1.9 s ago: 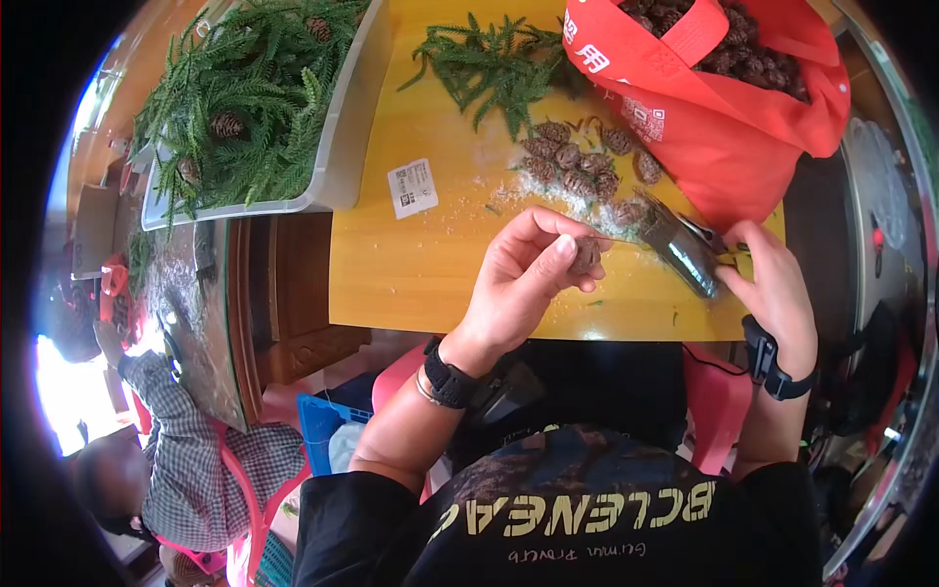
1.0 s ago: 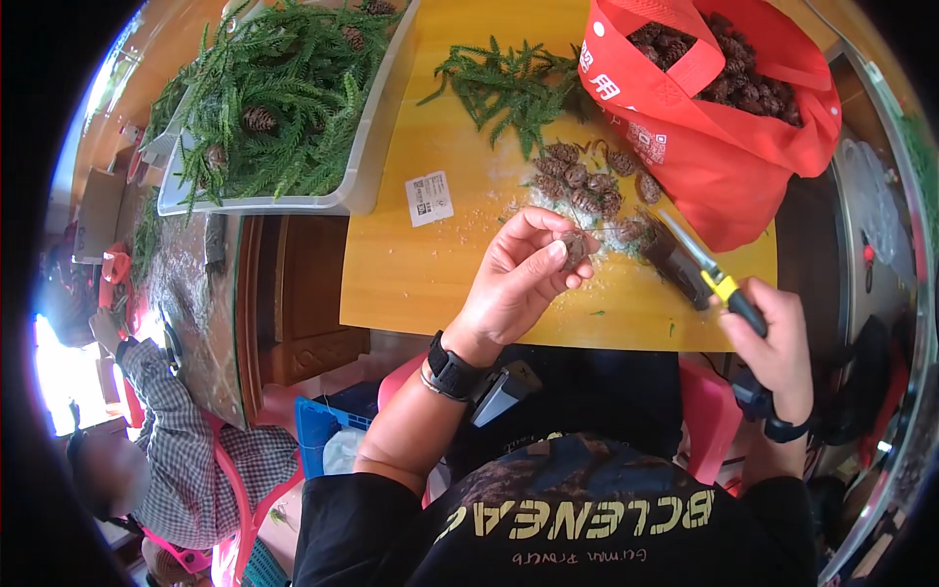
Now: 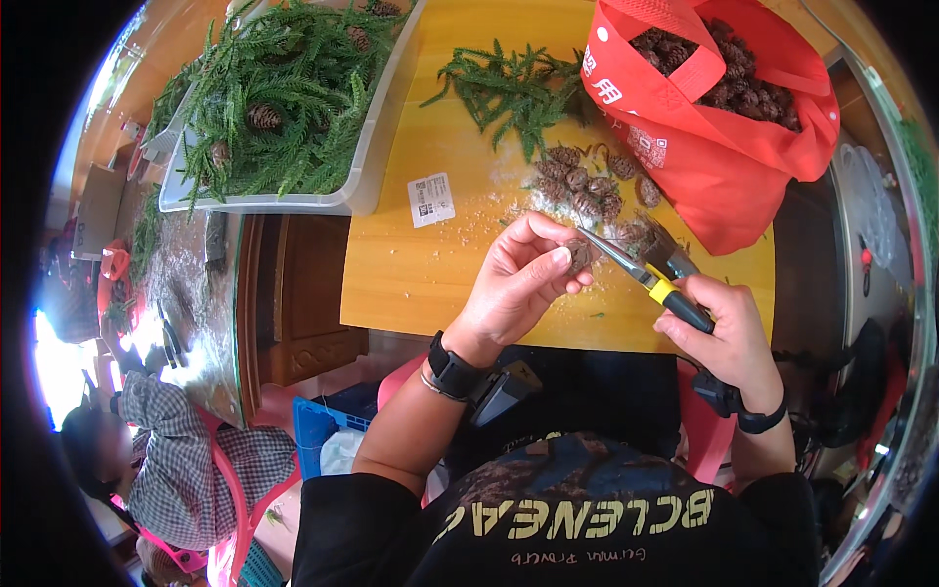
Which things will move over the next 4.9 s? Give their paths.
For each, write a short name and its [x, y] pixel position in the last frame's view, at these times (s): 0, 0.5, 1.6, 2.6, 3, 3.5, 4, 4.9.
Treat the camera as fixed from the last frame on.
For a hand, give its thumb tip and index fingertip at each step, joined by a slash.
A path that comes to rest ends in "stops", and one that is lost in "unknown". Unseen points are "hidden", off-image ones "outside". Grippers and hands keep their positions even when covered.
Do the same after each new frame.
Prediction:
yellow and black needle-nose pliers: [657, 285] [654, 281] [648, 280] [651, 284] [651, 286] [647, 285] [644, 284] [714, 254]
right hand: [668, 324]/[674, 306] [661, 312]/[675, 309] [653, 310]/[669, 307] [664, 317]/[667, 302] [661, 319]/[669, 305] [657, 318]/[667, 309] [650, 313]/[672, 317] [720, 287]/[736, 286]

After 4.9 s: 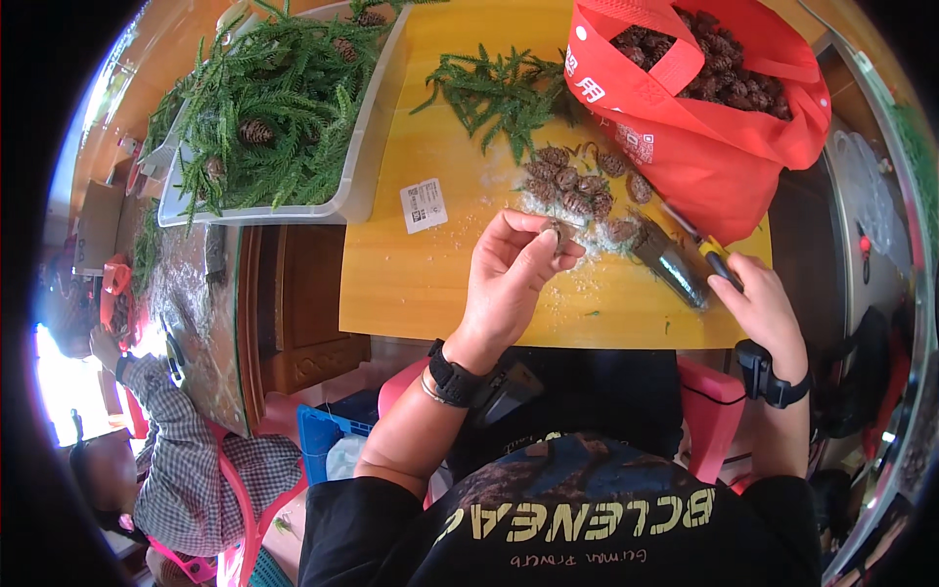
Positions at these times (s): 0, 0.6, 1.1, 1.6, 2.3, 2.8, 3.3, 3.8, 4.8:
small brown pine cone with wire: [556, 238] [593, 263] [629, 245] [624, 254] [631, 243] [636, 235] hidden hidden hidden
green artificial pine sprig: [515, 120] [515, 120] [511, 119] [508, 118] [599, 247] [602, 275] [600, 268] [607, 262] [614, 252]
left hand: [547, 237]/[543, 229] [594, 282]/[579, 255] [550, 146]/[544, 119] [525, 105]/[510, 105] [573, 238]/[579, 217] [589, 277]/[584, 243] [568, 241]/[587, 232] [585, 274]/[582, 236] [584, 287]/[578, 237]
right hand: [716, 280]/[733, 278] [609, 269]/[592, 229] [642, 232]/[619, 222] [629, 241]/[608, 236] [617, 269]/[646, 238] [624, 283]/[662, 254] [625, 269]/[658, 262] [630, 266]/[654, 258] [638, 250]/[642, 236]

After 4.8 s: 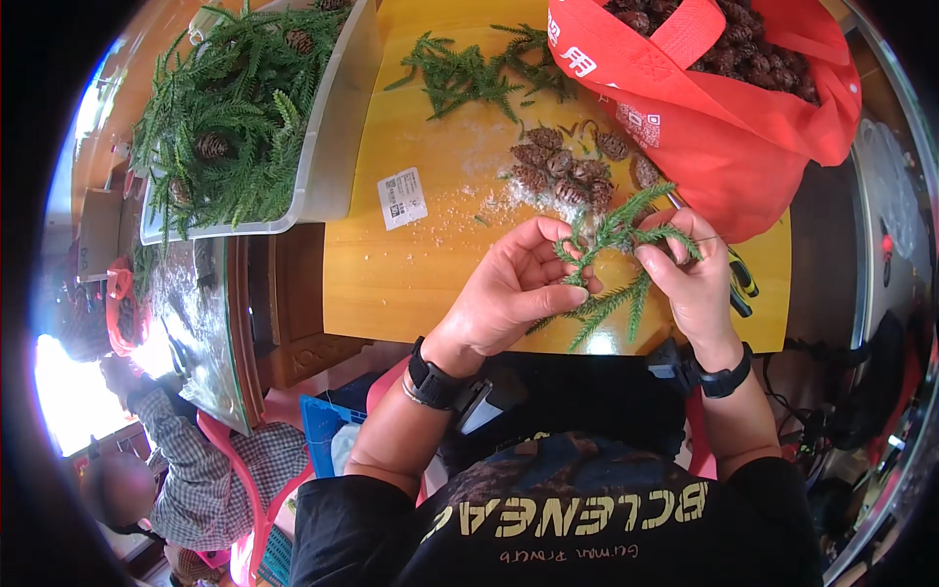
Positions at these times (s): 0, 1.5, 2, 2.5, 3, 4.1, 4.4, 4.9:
green artificial pine sprig: [612, 255] [602, 259] [606, 249] [606, 249] [613, 248] [576, 271] [580, 268] [574, 274]
left hand: [574, 299]/[569, 241] [572, 275]/[573, 239] [567, 253]/[561, 236] [570, 265]/[560, 239] [560, 256]/[558, 233] [573, 283]/[554, 259] [569, 274]/[567, 240] [581, 286]/[575, 262]
right hand: [640, 253]/[645, 237] [629, 262]/[642, 254] [631, 258]/[658, 261] [636, 255]/[650, 247] [853, 253]/[862, 243] [614, 270]/[623, 253] stops

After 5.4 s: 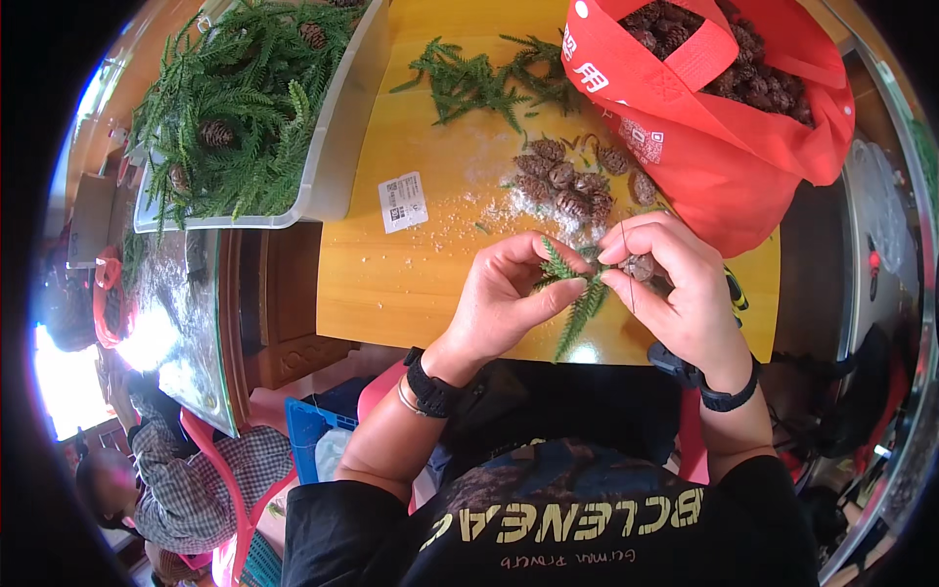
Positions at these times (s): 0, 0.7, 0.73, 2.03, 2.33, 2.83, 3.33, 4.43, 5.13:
yellow and black needle-nose pliers: [735, 291] [735, 291] [735, 291] [707, 317] [634, 294] [625, 312] [625, 321] [614, 317] [676, 263]
small brown pine cone with wire: [638, 267] [656, 317] [651, 317] [643, 312] stops
green artificial pine sprig: [578, 283] [576, 259] [578, 259] [581, 260] [590, 253] [585, 260] [602, 262] [599, 271] [590, 269]
left hand: [574, 288]/[574, 267] [554, 277]/[533, 184] [554, 281]/[536, 183] [569, 282]/[539, 235] [583, 294]/[550, 257] [576, 312]/[545, 272] [562, 317]/[557, 289] [568, 327]/[566, 300] [567, 297]/[566, 270]
right hand: [614, 276]/[623, 256] [648, 337]/[656, 301] [647, 332]/[654, 297] [702, 362]/[701, 338] [631, 352]/[656, 327] [630, 352]/[658, 332] [641, 358]/[665, 343] [634, 356]/[651, 321] [653, 317]/[678, 294]

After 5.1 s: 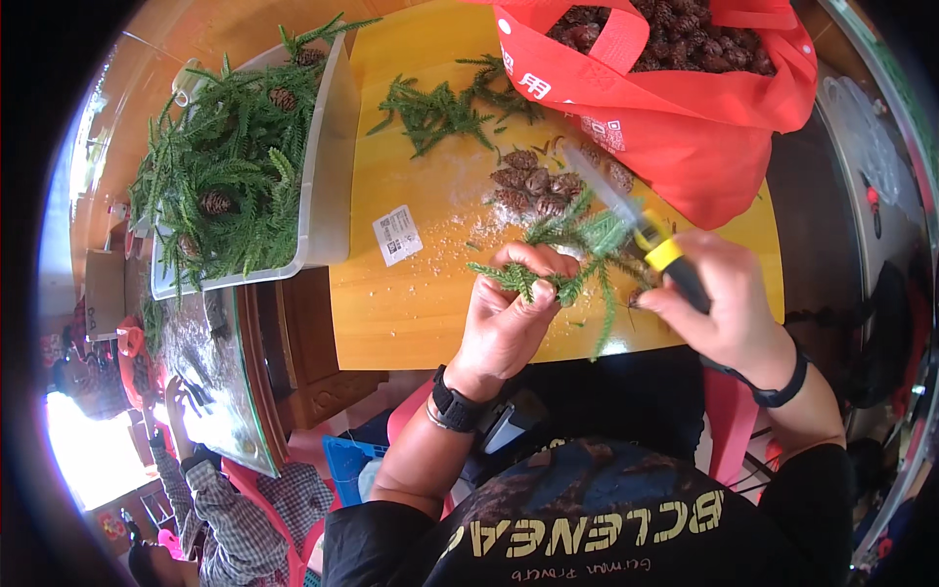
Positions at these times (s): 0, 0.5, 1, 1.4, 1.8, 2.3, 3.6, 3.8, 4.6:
yellow and black needle-nose pliers: [656, 242] [723, 228] [706, 246] stops
small brown pine cone with wire: [640, 298] [640, 298] [640, 298] [640, 298] [640, 298] [640, 298] [601, 289] [598, 288] [592, 281]
green artificial pine sprig: [569, 264] [575, 279] [610, 286] [605, 276] [605, 277] [559, 242] [575, 266] [573, 266] [572, 281]
left hand: [551, 294]/[547, 269] [553, 301]/[542, 232] [572, 300]/[579, 238] [578, 329]/[580, 234] [589, 311]/[576, 262] [524, 255]/[519, 237] [555, 276]/[554, 257] stops
right hand: [642, 298]/[663, 272] [734, 272]/[749, 259] [666, 275]/[666, 200] [621, 271]/[625, 234] [631, 272]/[645, 248] [660, 281]/[651, 268] [612, 302]/[608, 274] [606, 301]/[607, 270] [600, 294]/[580, 231]

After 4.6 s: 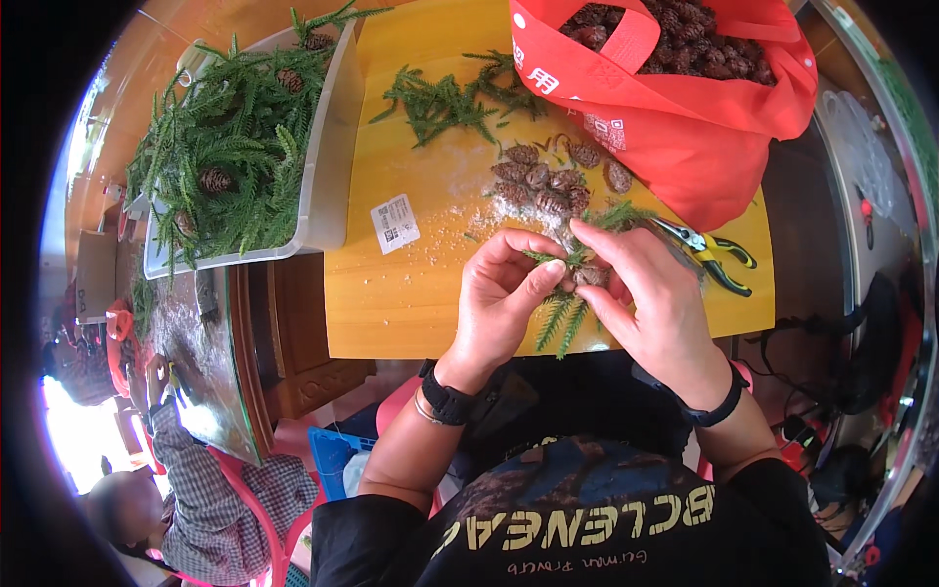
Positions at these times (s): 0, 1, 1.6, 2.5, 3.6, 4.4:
green artificial pine sprig: [571, 274] [569, 272] [565, 273] [571, 273] [567, 292] [585, 303]
left hand: [556, 267]/[549, 250] [565, 278]/[551, 259] [560, 278]/[549, 259] [563, 277]/[554, 259] [578, 297]/[552, 270] [592, 320]/[577, 290]
right hand: [597, 289]/[581, 225] [600, 279]/[581, 242] [592, 287]/[575, 241] [592, 281]/[588, 235] [623, 272]/[586, 223] [606, 303]/[591, 260]

